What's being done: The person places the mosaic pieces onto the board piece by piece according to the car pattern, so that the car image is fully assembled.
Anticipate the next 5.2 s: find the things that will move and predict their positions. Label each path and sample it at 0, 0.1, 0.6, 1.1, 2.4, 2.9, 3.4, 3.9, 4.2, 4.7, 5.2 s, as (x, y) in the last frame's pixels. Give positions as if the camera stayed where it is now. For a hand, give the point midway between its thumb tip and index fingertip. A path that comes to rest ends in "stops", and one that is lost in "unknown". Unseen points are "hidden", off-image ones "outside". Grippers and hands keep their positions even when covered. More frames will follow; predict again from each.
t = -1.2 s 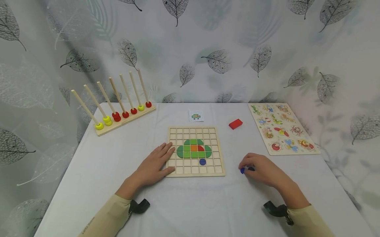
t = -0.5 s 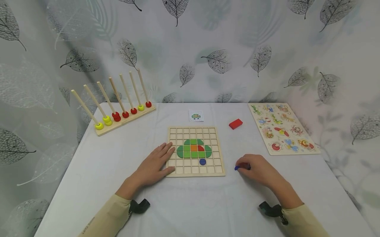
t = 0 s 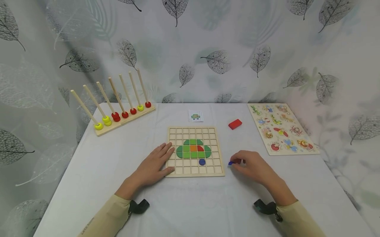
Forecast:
blue semicircle mosaic piece: (230, 163) (229, 163) (220, 159) (212, 157) (194, 159) (189, 160) stops
right hand: (233, 165) (231, 165) (222, 161) (214, 160) (196, 161) (190, 162) (188, 163) (188, 163) (188, 163) (188, 163) (191, 160)

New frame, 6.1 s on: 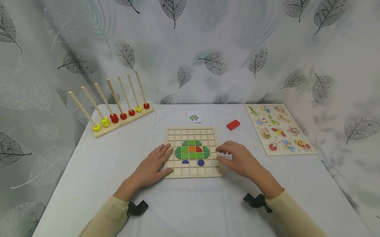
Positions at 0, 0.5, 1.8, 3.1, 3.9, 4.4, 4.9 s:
blue semicircle mosaic piece: hidden hidden (247, 170) (239, 167) (227, 161) (218, 159) (213, 160)
right hand: (218, 156) (235, 156) (247, 174) (240, 171) (228, 164) (219, 162) (214, 163)

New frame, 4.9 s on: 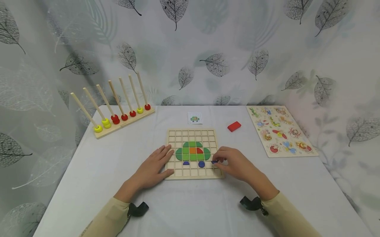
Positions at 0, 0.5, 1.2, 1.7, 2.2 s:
blue semicircle mosaic piece: (214, 162) (207, 162) (196, 163) (190, 163) (187, 165)
right hand: (215, 165) (207, 165) (197, 166) (190, 166) (187, 167)

